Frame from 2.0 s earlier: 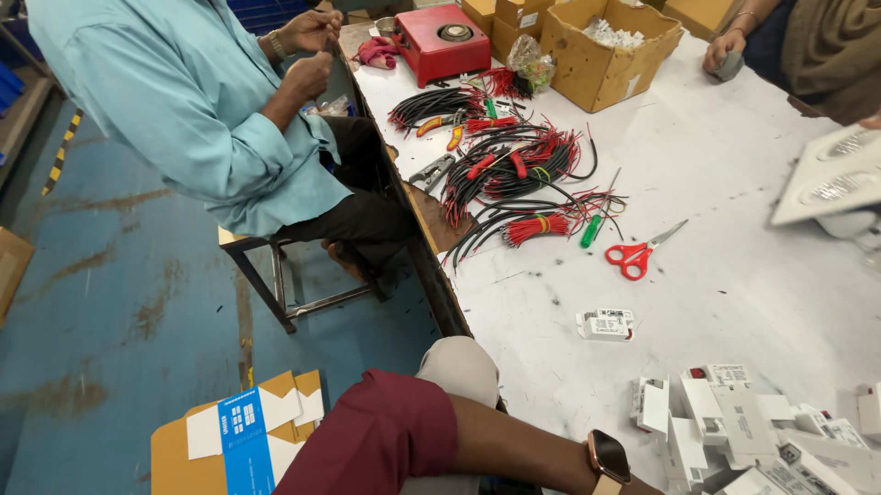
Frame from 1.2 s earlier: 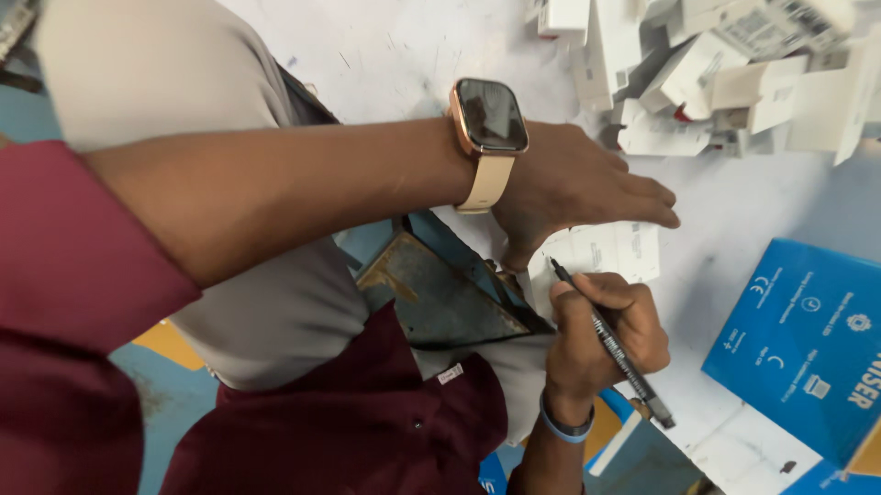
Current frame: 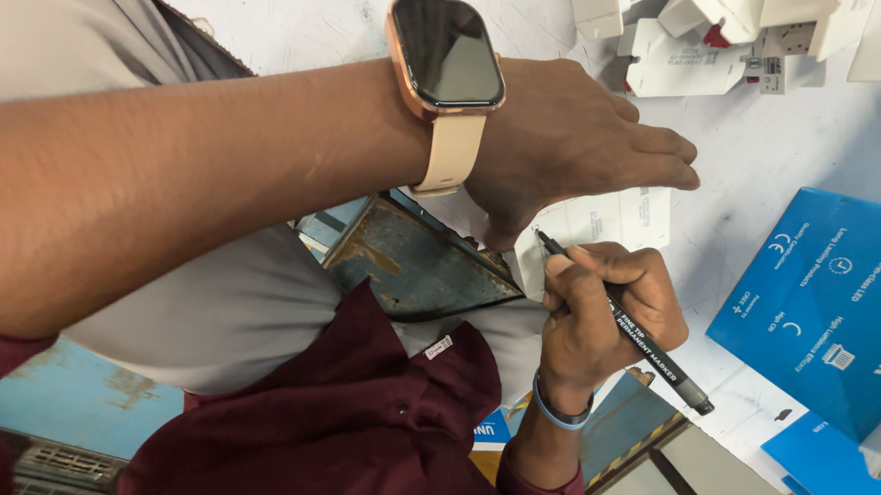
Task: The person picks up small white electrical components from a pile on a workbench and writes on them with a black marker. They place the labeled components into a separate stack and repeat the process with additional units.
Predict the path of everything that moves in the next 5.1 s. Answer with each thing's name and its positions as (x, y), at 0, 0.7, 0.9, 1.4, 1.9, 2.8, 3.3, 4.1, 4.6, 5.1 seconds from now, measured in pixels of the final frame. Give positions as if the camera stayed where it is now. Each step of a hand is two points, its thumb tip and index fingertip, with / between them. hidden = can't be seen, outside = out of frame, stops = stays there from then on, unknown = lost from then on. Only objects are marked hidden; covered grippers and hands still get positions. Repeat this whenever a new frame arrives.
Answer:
black marker: (624, 320) (629, 319) (635, 322) (635, 317) (665, 288) (661, 288) (665, 286) (673, 286) (663, 286) (685, 254)
row of three white components: (592, 231) (592, 231) (593, 230) (600, 227) (587, 231) (584, 233) (583, 231) (585, 230) (581, 230) (572, 224)
left hand: (481, 258)/(702, 179) (479, 251)/(711, 180) (478, 250)/(712, 171) (485, 251)/(716, 167) (482, 242)/(716, 144) (478, 255)/(709, 149) (479, 252)/(703, 150) (480, 251)/(707, 148) (476, 250)/(700, 152) (481, 256)/(686, 124)
right hand: (574, 259)/(585, 274) (587, 255)/(593, 274) (590, 257)/(600, 278) (595, 252)/(603, 277) (621, 228)/(621, 245) (620, 226)/(619, 247) (624, 224)/(621, 246) (632, 224)/(629, 248) (623, 227)/(619, 251) (646, 200)/(643, 216)

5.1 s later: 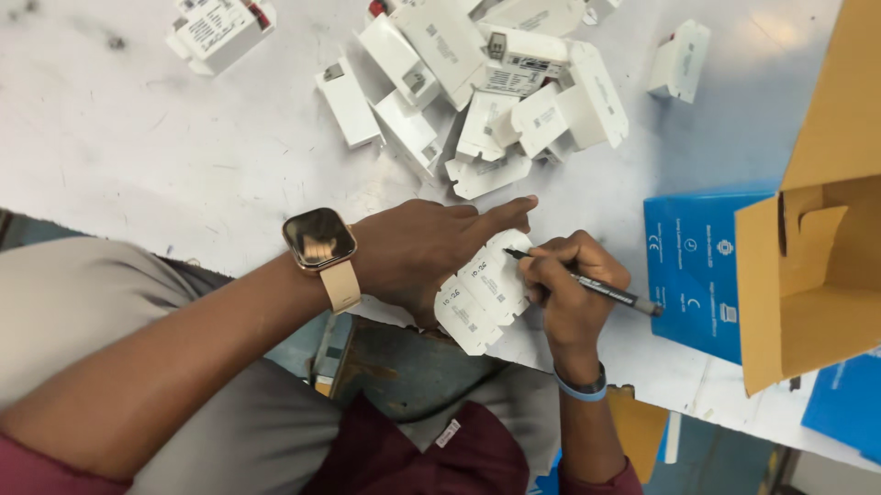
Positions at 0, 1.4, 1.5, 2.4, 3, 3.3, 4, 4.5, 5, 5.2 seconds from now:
black marker: (582, 281) (582, 281) (582, 282) (587, 279) (586, 278) (635, 317) (594, 294) (318, 127) (548, 346) (562, 326)
row of three white components: (489, 290) (488, 287) (488, 287) (488, 287) (487, 286) (491, 287) (29, 40) (19, 50) stops
small white electrical component: (220, 30) (220, 30) (220, 30) (220, 30) (220, 30) (220, 30) (220, 30) (206, 11) (442, 292) (477, 300)
small white electrical component: (350, 106) (350, 106) (350, 106) (350, 106) (350, 106) (350, 106) (350, 106) (344, 63) (514, 282) (516, 283)
left hand: (436, 340)/(528, 198) (429, 341)/(526, 207) (433, 341)/(527, 205) (433, 342)/(532, 203) (428, 340)/(527, 206) (443, 344)/(531, 209) (100, 140)/outside (245, 60)/outside (437, 321)/(456, 262) (447, 309)/(472, 261)
right hand: (538, 253)/(540, 265) (538, 247)/(543, 266) (539, 247)/(543, 263) (544, 242)/(544, 258) (543, 248)/(543, 261) (606, 271)/(609, 280) (561, 258)/(570, 255) (324, 114)/(312, 87) (531, 303)/(532, 296) (538, 306)/(535, 299)

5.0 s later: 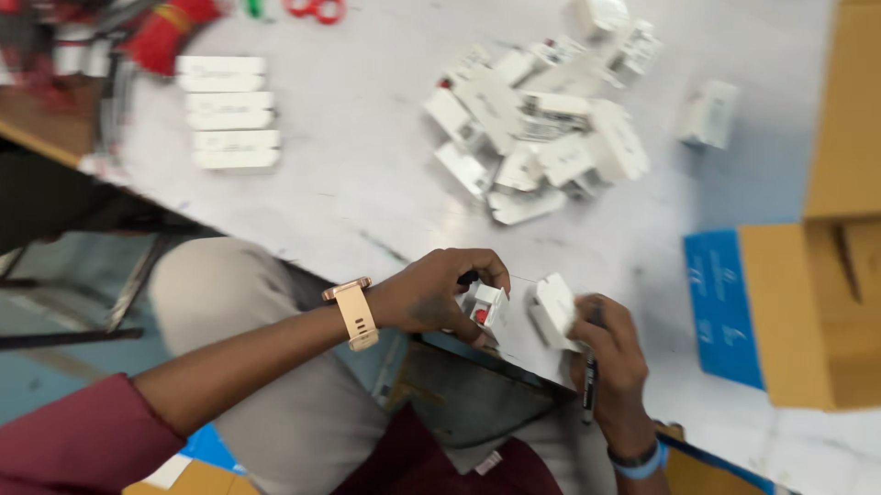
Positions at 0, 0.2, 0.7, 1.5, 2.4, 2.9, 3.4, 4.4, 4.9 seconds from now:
black marker: (589, 378) (604, 360) (589, 347) (595, 390) (588, 380) (586, 378) (587, 376) (596, 372) (595, 368)
small white electrical component: (483, 307) (517, 321) (521, 330) (518, 340) stops
left hand: (480, 340)/(499, 287) (491, 334)/(516, 290) (494, 355)/(555, 262) (492, 362)/(562, 290) (494, 360)/(558, 297) stops
right hand: (573, 336)/(572, 326) (581, 340)/(576, 330) (516, 345)/(564, 312) (563, 338)/(572, 317) (540, 345)/(542, 346) (541, 343)/(544, 348) (542, 341)/(545, 346) (554, 336)/(552, 342) (561, 335)/(558, 347)

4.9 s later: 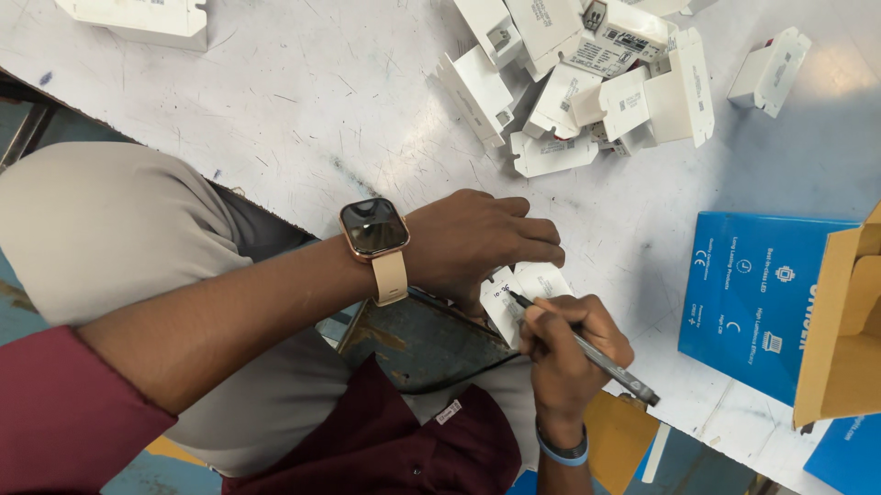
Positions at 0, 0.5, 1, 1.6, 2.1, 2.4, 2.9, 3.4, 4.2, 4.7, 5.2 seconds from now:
black marker: (582, 345) (607, 326) (603, 330) (604, 325) (609, 323) (611, 325) (613, 323) (613, 326) (587, 289) (567, 284) (594, 293)
small white electrical component: (505, 307) (508, 309) (504, 311) (504, 310) (505, 310) (506, 310) (506, 310) (506, 310) (450, 226) outside outside
small white electrical component: (544, 282) (540, 283) (539, 284) (538, 283) (538, 283) (539, 284) (539, 285) (538, 284) (492, 185) outside outside
left hand: (472, 318)/(553, 264) (472, 322)/(547, 262) (479, 324)/(546, 263) (477, 325)/(547, 261) (478, 324)/(547, 261) (476, 327)/(548, 260) (477, 327)/(546, 261) (482, 328)/(550, 261) (402, 171)/(438, 96) outside outside
right hand: (550, 306)/(546, 318) (569, 292)/(564, 295) (563, 291)/(562, 304) (567, 288)/(565, 301) (572, 284)/(568, 295) (577, 285)/(573, 299) (579, 285)/(575, 298) (575, 287)/(570, 300) (574, 260)/(579, 252) (563, 243)/(549, 234) (594, 254)/(577, 239)

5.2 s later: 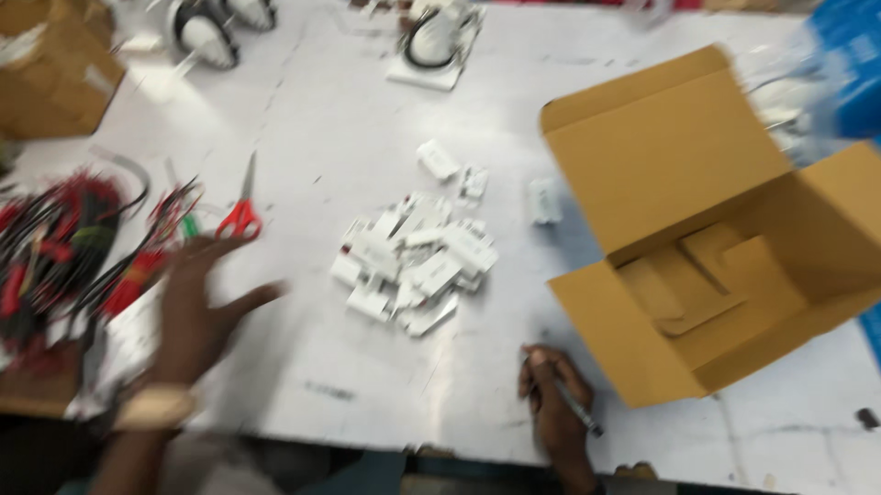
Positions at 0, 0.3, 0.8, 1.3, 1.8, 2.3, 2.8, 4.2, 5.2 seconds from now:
black marker: (562, 389) (563, 390) (551, 389) (554, 390) (548, 398) (541, 391) (517, 383) (524, 396) (521, 435)
small white electrical component: (435, 272) (435, 272) (427, 293) (417, 316) (407, 341) (417, 379) (426, 401) (446, 420) (451, 415)
small white electrical component: (469, 247) (469, 247) (483, 242) (462, 269) (433, 337) (472, 390) (450, 387) (459, 389) (461, 384)
left hand: (273, 297)/(247, 249) (452, 265)/(440, 212) (473, 272)/(459, 233) (464, 303)/(434, 282) (431, 366)/(442, 346) (441, 395)/(411, 350) (437, 371)/(428, 374) (444, 445)/(463, 350) (449, 446)/(480, 359)
right hand: (538, 358)/(524, 353) (542, 354)/(520, 357) (529, 356)/(510, 361) (530, 358)/(512, 365) (506, 372)/(511, 349) (489, 384)/(510, 360) (468, 376)/(485, 356) (477, 359)/(495, 362) (482, 414)/(479, 398)

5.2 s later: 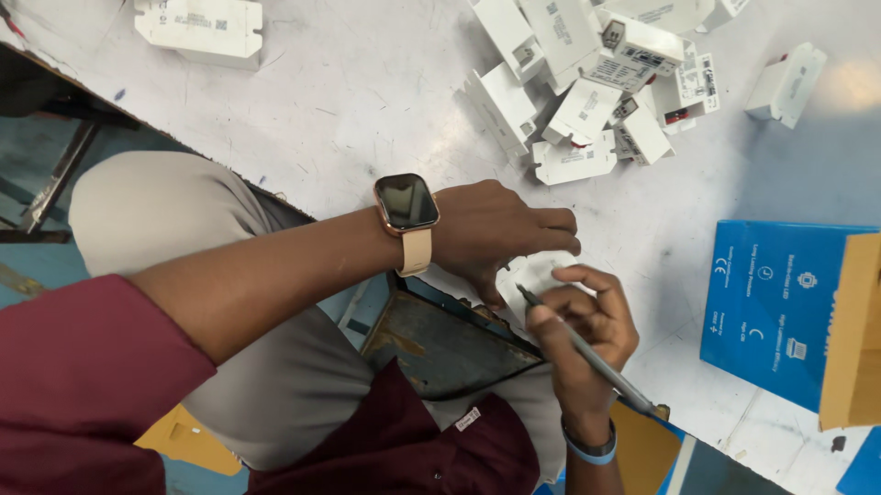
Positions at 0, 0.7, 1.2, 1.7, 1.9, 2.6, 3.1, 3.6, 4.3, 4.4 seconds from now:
black marker: (589, 353) (595, 341) (597, 341) (595, 340) (594, 337) (601, 336) (607, 335) (614, 333) (623, 310) (625, 311)
right hand: (553, 309)/(553, 289) (550, 303)/(551, 305) (550, 299)/(552, 310) (550, 297)/(553, 311) (553, 300)/(555, 310) (559, 297)/(560, 303) (566, 295)/(566, 305) (576, 293)/(573, 303) (585, 275)/(578, 281) (584, 275)/(579, 282)

